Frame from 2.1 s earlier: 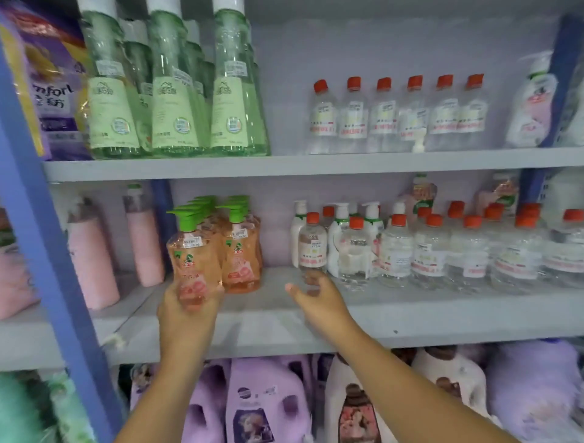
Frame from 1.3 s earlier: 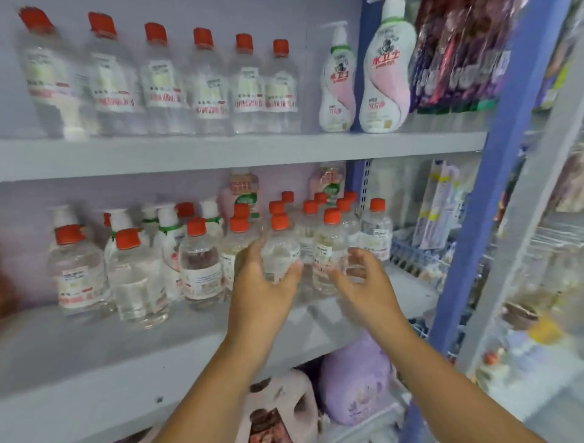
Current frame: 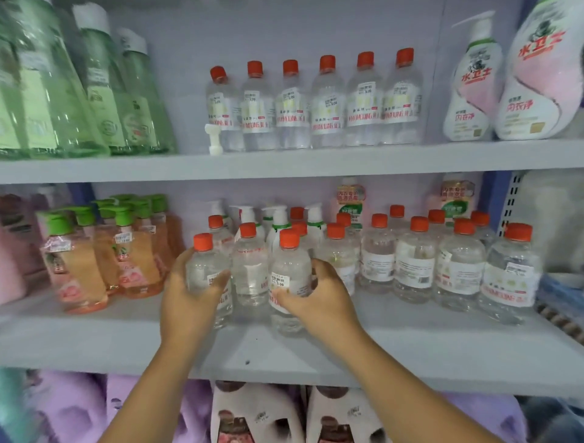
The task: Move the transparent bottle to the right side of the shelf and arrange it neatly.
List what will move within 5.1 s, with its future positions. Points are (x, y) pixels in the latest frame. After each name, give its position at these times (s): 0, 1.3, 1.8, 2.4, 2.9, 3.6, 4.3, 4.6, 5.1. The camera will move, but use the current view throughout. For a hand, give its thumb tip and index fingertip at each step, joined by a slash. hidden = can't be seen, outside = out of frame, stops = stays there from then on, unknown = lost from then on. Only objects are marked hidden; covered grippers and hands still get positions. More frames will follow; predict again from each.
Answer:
clear bottle with red cap: (207, 279) (196, 255) stops
clear bottle with red cap: (290, 279) (267, 271) stops
clear bottle with red cap: (459, 265) (427, 268) (299, 291) (226, 278) (211, 268) stops
clear bottle with red cap: (509, 272) (510, 275) (364, 286) (308, 278) stops
clear bottle with red cap: (415, 260) (415, 260) (415, 260) (415, 260) (415, 260) (410, 283) (163, 289) (169, 281) (158, 268)
clear bottle with red cap: (482, 236) (482, 236) (482, 236) (482, 236) (482, 236) (468, 257) (254, 304) (226, 298) (231, 288)
left hand: (227, 270)/(194, 248) (447, 261)/(415, 233) (316, 285)/(286, 251) (248, 276)/(209, 251) (343, 262)/(335, 248) (447, 292)/(416, 261) (182, 292)/(152, 271) (183, 284)/(160, 264) (173, 285)/(143, 265)
right hand: (274, 292)/(294, 267) (491, 285)/(515, 266) (350, 298)/(368, 273) (290, 295)/(328, 253) (361, 270)/(374, 248) (444, 267)/(462, 262) (236, 332)/(262, 292) (207, 330)/(246, 284) (230, 316)/(261, 279)

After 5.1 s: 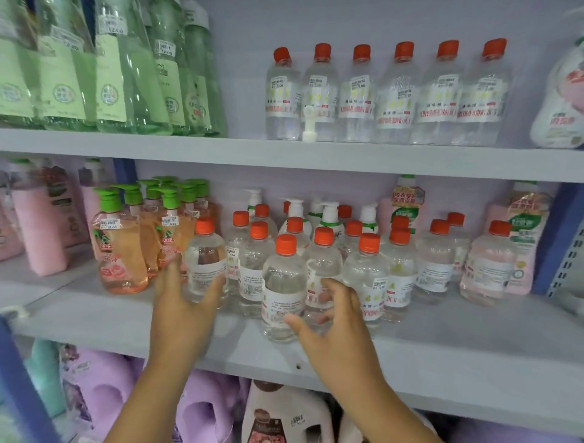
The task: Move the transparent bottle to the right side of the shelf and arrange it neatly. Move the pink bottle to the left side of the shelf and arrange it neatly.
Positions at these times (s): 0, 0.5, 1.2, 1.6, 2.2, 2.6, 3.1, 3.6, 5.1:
clear bottle with red cap: (434, 260) (434, 260) (459, 291) (241, 299) (228, 281) (224, 294) (224, 294) hidden hidden
clear bottle with red cap: (488, 263) (488, 263) (503, 291) (373, 301) (325, 302) (326, 303) (326, 303) (326, 303) hidden
clear bottle with red cap: (457, 247) (457, 247) (457, 247) (457, 247) (457, 247) (457, 247) (464, 245) (467, 258) (490, 272)
pink pump bottle: (405, 212) (405, 212) (405, 212) (405, 212) (405, 212) (405, 212) (405, 212) (405, 212) (449, 241)
pink pump bottle: (520, 236) (520, 236) (520, 236) (520, 236) (520, 236) (520, 236) (511, 244) (504, 244) (513, 241)
left hand: (223, 276)/(192, 252) (492, 277)/(460, 244) (496, 293)/(461, 246) (280, 304)/(243, 265) (259, 287)/(227, 250) (483, 289)/(460, 255) (477, 257)/(445, 242) (482, 271)/(458, 252) (470, 232)/(454, 203)
right hand: (285, 317)/(317, 279) (488, 270)/(508, 262) (487, 292)/(495, 286) (361, 319)/(379, 282) (312, 316)/(345, 269) (457, 268)/(472, 262) (495, 264)/(539, 255) (470, 265)/(518, 254) (479, 263)/(530, 255)

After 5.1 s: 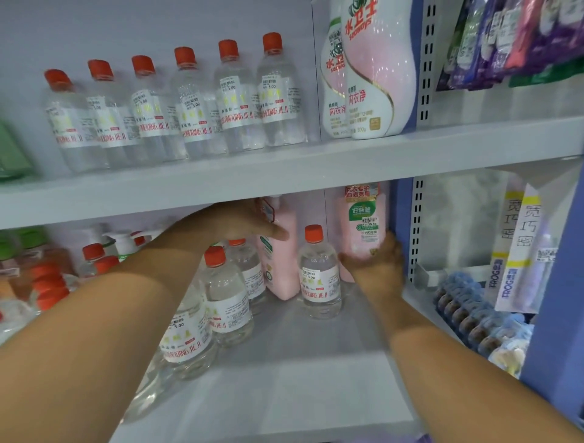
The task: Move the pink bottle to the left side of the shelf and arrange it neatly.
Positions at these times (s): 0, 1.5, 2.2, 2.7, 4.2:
pink pump bottle: (276, 248) (239, 388) hidden hidden outside
pink pump bottle: (363, 228) (365, 369) outside hidden outside
left hand: (289, 236)/(280, 206) (257, 391)/(225, 351) unknown
right hand: (337, 257)/(384, 238) (357, 398)/(367, 350) unknown

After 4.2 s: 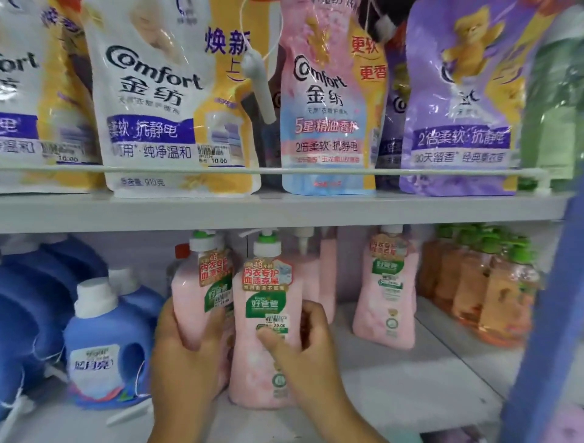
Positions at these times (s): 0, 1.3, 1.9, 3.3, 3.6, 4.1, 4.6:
pink pump bottle: (204, 315) (218, 319) stops
pink pump bottle: (388, 288) (365, 293) (364, 289) (399, 283) (400, 282) (396, 274) (396, 274)
pink pump bottle: hidden (397, 265) (389, 263) (385, 257) (385, 257) hidden hidden
pink pump bottle: (328, 274) (328, 274) (328, 274) (329, 264) (326, 265) (373, 310) (425, 298)
left hand: (226, 308)/(193, 292) (363, 293)/(348, 278) (359, 293)/(351, 279) (349, 285)/(310, 267) (339, 281)/(305, 270) (367, 336)/(352, 311) (374, 325)/(366, 293)
right hand: (258, 338)/(282, 309) (392, 280)/(398, 268) (377, 278)/(386, 264) (379, 296)/(408, 273) (380, 295)/(412, 269) (411, 294)/(430, 277) (393, 315)/(446, 278)

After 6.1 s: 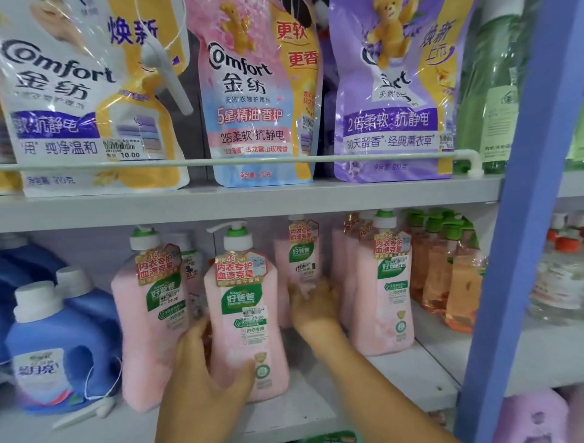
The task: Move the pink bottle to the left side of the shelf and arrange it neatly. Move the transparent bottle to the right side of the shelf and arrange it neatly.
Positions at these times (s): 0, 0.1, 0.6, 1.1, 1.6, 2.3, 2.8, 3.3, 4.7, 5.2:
pink pump bottle: (153, 322) (153, 322) (153, 322) (153, 322) (153, 322) (153, 322) (153, 322) (217, 332) (319, 295) (318, 294)
pink pump bottle: (245, 318) (265, 317) (371, 315) (385, 315) (315, 301) (314, 283) (312, 279) (312, 279) hidden hidden
pink pump bottle: (300, 269) (303, 269) (301, 272) (305, 269) (322, 231) hidden hidden hidden hidden hidden
clear bottle with red cap: hidden (221, 303) (221, 303) (221, 303) (221, 303) (221, 303) (221, 303) (221, 303) (221, 303) (206, 316)
left hand: (264, 369)/(221, 318) (276, 369)/(238, 316) (298, 292)/(281, 270) (303, 286)/(288, 261) (294, 280)/(295, 277) (324, 307)/(300, 281) (207, 333)/(171, 315) (224, 354)/(205, 323) (328, 334)/(296, 295) (230, 324)/(196, 285)
right hand: (293, 281)/(316, 276) (317, 292)/(312, 289) (331, 351)/(387, 287) (349, 359)/(400, 293) (312, 337)/(346, 287) (354, 319)/(389, 287) (357, 318)/(387, 289) (358, 316)/(390, 289) (358, 319)/(391, 287) (251, 308)/(248, 290)

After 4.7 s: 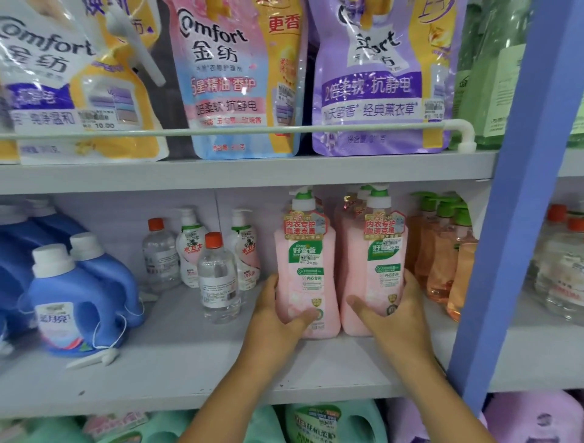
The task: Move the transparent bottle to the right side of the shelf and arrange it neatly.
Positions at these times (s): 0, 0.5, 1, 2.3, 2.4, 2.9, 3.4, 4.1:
clear bottle with red cap: (218, 279) (203, 284) (118, 326) (165, 316) (171, 327) outside outside outside
clear bottle with red cap: (161, 256) (161, 256) (154, 251) (236, 312) (255, 324) outside outside outside
left hand: (315, 311)/(288, 272) (223, 294)/(194, 255) (136, 355)/(91, 291) (182, 350)/(159, 304) (192, 363)/(166, 316) outside outside outside
right hand: (348, 300)/(384, 270) (236, 279)/(232, 261) (137, 223)/(152, 234) (207, 339)/(231, 309) (228, 360)/(251, 321) outside outside outside

